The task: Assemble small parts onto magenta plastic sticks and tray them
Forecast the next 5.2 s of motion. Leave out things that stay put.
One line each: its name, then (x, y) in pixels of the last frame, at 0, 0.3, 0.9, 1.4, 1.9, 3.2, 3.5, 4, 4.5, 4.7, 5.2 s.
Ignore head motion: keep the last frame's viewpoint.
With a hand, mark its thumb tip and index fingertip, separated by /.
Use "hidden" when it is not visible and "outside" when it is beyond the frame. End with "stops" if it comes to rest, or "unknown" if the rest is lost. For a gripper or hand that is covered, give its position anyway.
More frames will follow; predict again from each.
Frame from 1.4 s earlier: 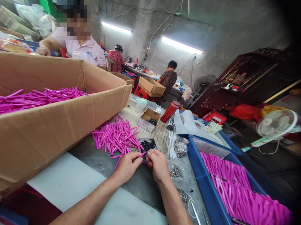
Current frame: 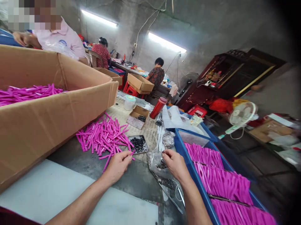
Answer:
magenta plastic stick: (132, 153) (132, 153) (133, 154) (133, 155) (134, 155) (134, 155) (135, 156) (138, 159) stops
small silver metal part: hidden hidden hidden hidden (145, 181) (144, 170) (142, 163) (139, 162) (139, 161) stops
left hand: (132, 157)/(133, 161) (133, 157)/(134, 160) (133, 157)/(134, 159) (133, 158)/(134, 162) (133, 159)/(135, 162) (132, 160)/(137, 153) (134, 161)/(139, 154) (136, 163)/(142, 158) stops
right hand: (164, 154)/(162, 158) (164, 163)/(161, 167) (165, 161)/(162, 165) (147, 179)/(144, 183) (148, 180)/(144, 181) (144, 172)/(145, 175) (142, 162)/(143, 164) (142, 159)/(142, 164) (142, 159)/(141, 165) (142, 159)/(140, 163) (142, 158)/(140, 163)

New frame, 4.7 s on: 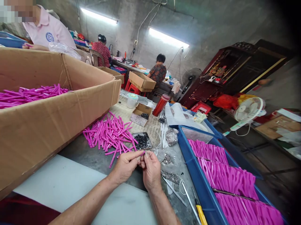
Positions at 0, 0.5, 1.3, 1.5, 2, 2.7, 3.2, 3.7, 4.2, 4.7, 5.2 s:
small silver metal part: (144, 155) (144, 154) (144, 154) (145, 154) (144, 154) (147, 155) (144, 168) (142, 167) (143, 164) (145, 157) (144, 157)
right hand: (147, 154)/(144, 158) (147, 153)/(144, 157) (146, 154)/(145, 156) (147, 153)/(145, 157) (147, 153)/(145, 154) (147, 155)/(147, 159) (146, 168)/(143, 171) (144, 167)/(141, 171) (145, 164)/(143, 168) (147, 154)/(148, 158) (147, 153)/(146, 159)

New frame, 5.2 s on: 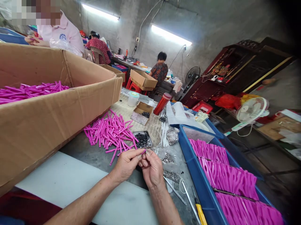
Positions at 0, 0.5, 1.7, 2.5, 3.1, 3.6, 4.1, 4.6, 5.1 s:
magenta plastic stick: (143, 153) (143, 153) (144, 152) (144, 152) (144, 151) (144, 151) (150, 157) (158, 166) (160, 168)
small silver metal part: (144, 155) (144, 154) (144, 152) (145, 152) (145, 152) (145, 151) (151, 157) (158, 165) (161, 166)
left hand: (141, 155)/(147, 151) (140, 156)/(148, 152) (140, 155)/(147, 150) (140, 155)/(147, 150) (140, 155)/(147, 150) (141, 155)/(147, 150) (147, 161)/(154, 156) (155, 174)/(162, 167) (160, 176)/(164, 168)
right hand: (147, 152)/(147, 157) (147, 151)/(146, 158) (147, 151)/(145, 155) (147, 151)/(145, 155) (147, 151)/(145, 153) (148, 150)/(145, 156) (153, 157)/(152, 158) (159, 167)/(157, 168) (164, 168)/(160, 171)

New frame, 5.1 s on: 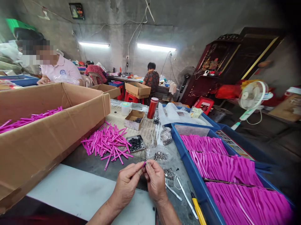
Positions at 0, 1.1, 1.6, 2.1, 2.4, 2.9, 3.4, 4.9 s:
magenta plastic stick: (144, 164) (146, 164) (144, 163) (141, 151) (140, 151) (140, 151) stops
left hand: (142, 171)/(147, 164) (145, 171)/(149, 164) (144, 167)/(146, 161) (139, 156)/(143, 150) (138, 156)/(141, 151) stops
right hand: (147, 164)/(145, 168) (150, 162)/(148, 167) (148, 162)/(146, 166) (162, 151)/(161, 157) (160, 155)/(158, 158) (159, 156)/(157, 158) (154, 165)/(151, 169) (149, 175)/(148, 179)

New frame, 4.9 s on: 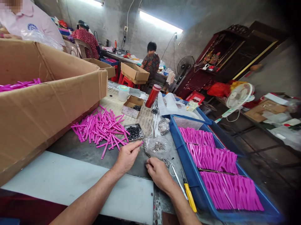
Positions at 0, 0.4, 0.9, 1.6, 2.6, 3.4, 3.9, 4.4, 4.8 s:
magenta plastic stick: (140, 144) (141, 144) (141, 144) (150, 152) stops
small silver metal part: (147, 163) (153, 160) (152, 161) (151, 153) (151, 151) (150, 149) stops
left hand: (139, 148)/(143, 142) (139, 148)/(144, 143) (139, 148)/(144, 143) (146, 155)/(153, 151) (146, 155)/(154, 150) stops
right hand: (149, 165)/(146, 168) (154, 160)/(154, 163) (153, 161)/(153, 163) (153, 153)/(152, 156) (154, 150)/(151, 154) (151, 150)/(148, 152) stops

